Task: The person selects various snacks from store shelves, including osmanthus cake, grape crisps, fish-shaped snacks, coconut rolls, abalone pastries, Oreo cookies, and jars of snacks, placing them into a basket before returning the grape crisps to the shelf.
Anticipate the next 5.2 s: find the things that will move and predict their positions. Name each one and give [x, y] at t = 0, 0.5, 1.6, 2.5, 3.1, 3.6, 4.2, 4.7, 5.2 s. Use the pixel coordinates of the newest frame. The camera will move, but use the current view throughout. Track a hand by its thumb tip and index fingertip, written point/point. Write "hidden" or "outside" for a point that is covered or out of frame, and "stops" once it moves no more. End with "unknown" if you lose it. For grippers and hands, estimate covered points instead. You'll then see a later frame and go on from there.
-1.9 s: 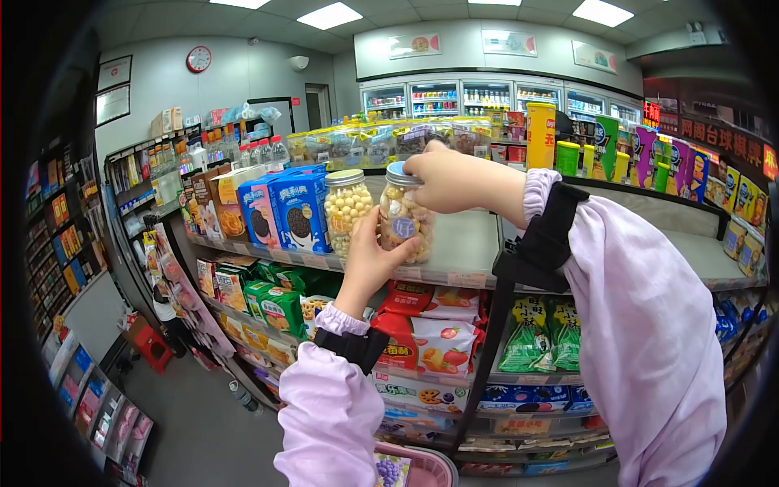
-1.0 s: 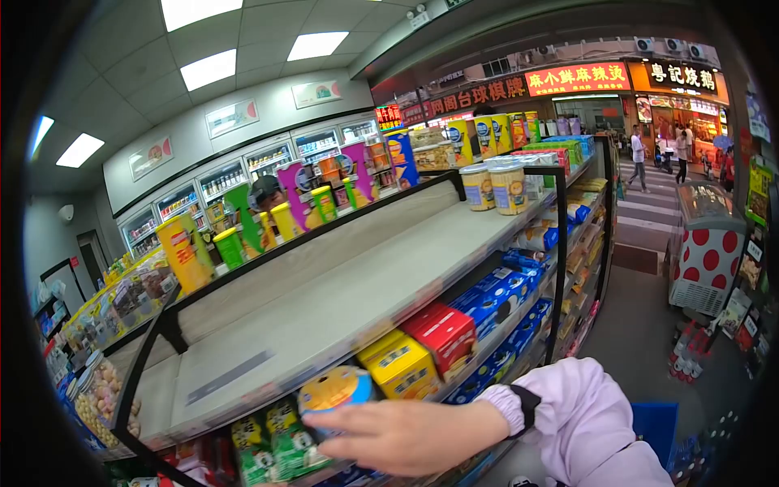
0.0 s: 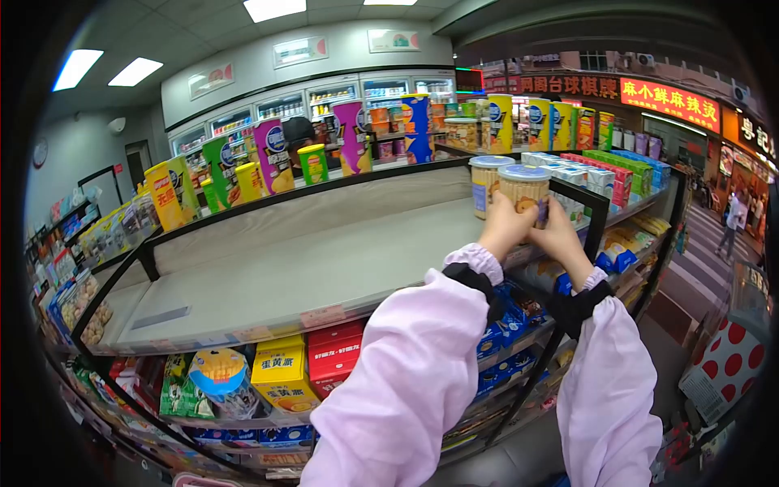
biscuit stick cup with blue lid: [523, 198] [416, 208] [60, 353] [108, 300] [105, 294] stops
biscuit stick cup with blue lid: [488, 185] [488, 185] [488, 185] [488, 185] [488, 185] [488, 185] [491, 188] [478, 182] [195, 332]
left hand: [532, 207]/[511, 195] [438, 269]/[374, 199] unknown
right hand: [520, 228]/[540, 199] [443, 308]/[458, 230] unknown

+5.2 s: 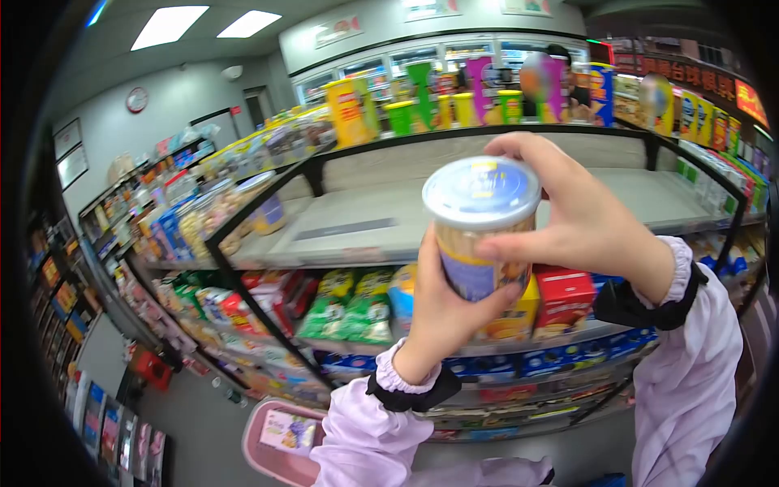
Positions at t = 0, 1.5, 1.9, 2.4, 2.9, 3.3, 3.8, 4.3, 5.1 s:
biscuit stick cup with blue lid: [482, 229] [228, 220] [239, 222] stops
left hand: [513, 288]/[458, 220] [217, 261]/[207, 231] [230, 263]/[219, 235] [215, 298]/[203, 271] [323, 474]/[326, 463] outside outside [261, 450]/[257, 442] [270, 420]/[274, 429]
right hand: [494, 241]/[500, 148] [202, 227]/[211, 185] [213, 228]/[226, 190] [198, 243]/[191, 207] [382, 481]/[379, 471] outside outside [308, 468]/[310, 461] [310, 437]/[314, 439]

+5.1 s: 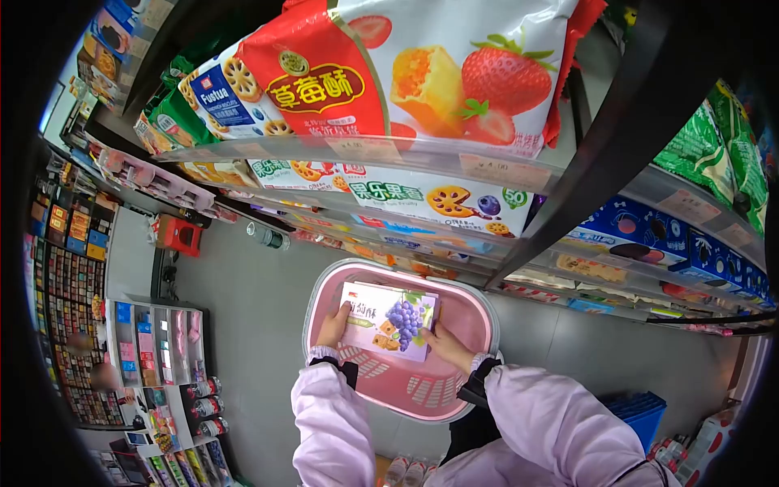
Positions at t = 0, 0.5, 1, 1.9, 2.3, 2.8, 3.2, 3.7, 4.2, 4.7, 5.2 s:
stack of lilac grape crisp boxes: [388, 320] [381, 343] outside hidden hidden hidden hidden hidden hidden hidden hidden
left hand: [347, 303]/[350, 314] [333, 344]/[340, 340] outside unknown
right hand: [419, 329]/[419, 326] [418, 357]/[426, 347] outside unknown

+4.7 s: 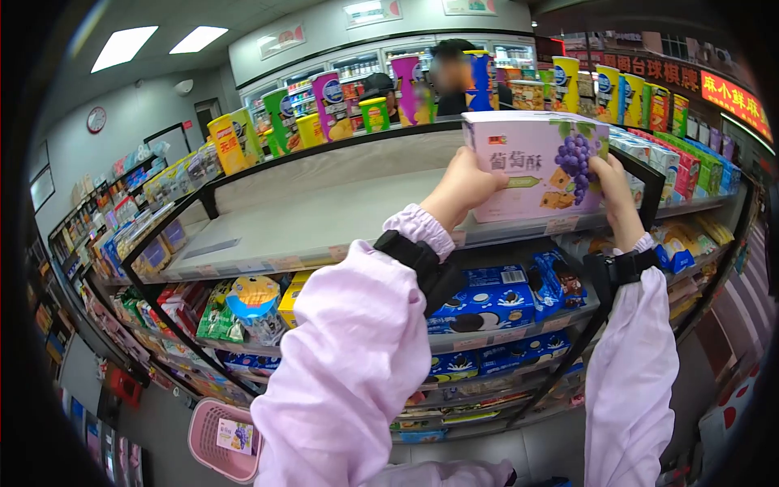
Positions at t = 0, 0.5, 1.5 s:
stack of lilac grape crisp boxes: [536, 168] [420, 199] hidden
left hand: [504, 177]/[497, 162] [433, 381]/[438, 352] [211, 431]/[209, 433]
right hand: [590, 159]/[583, 156] [527, 339]/[533, 305] [236, 446]/[245, 443]

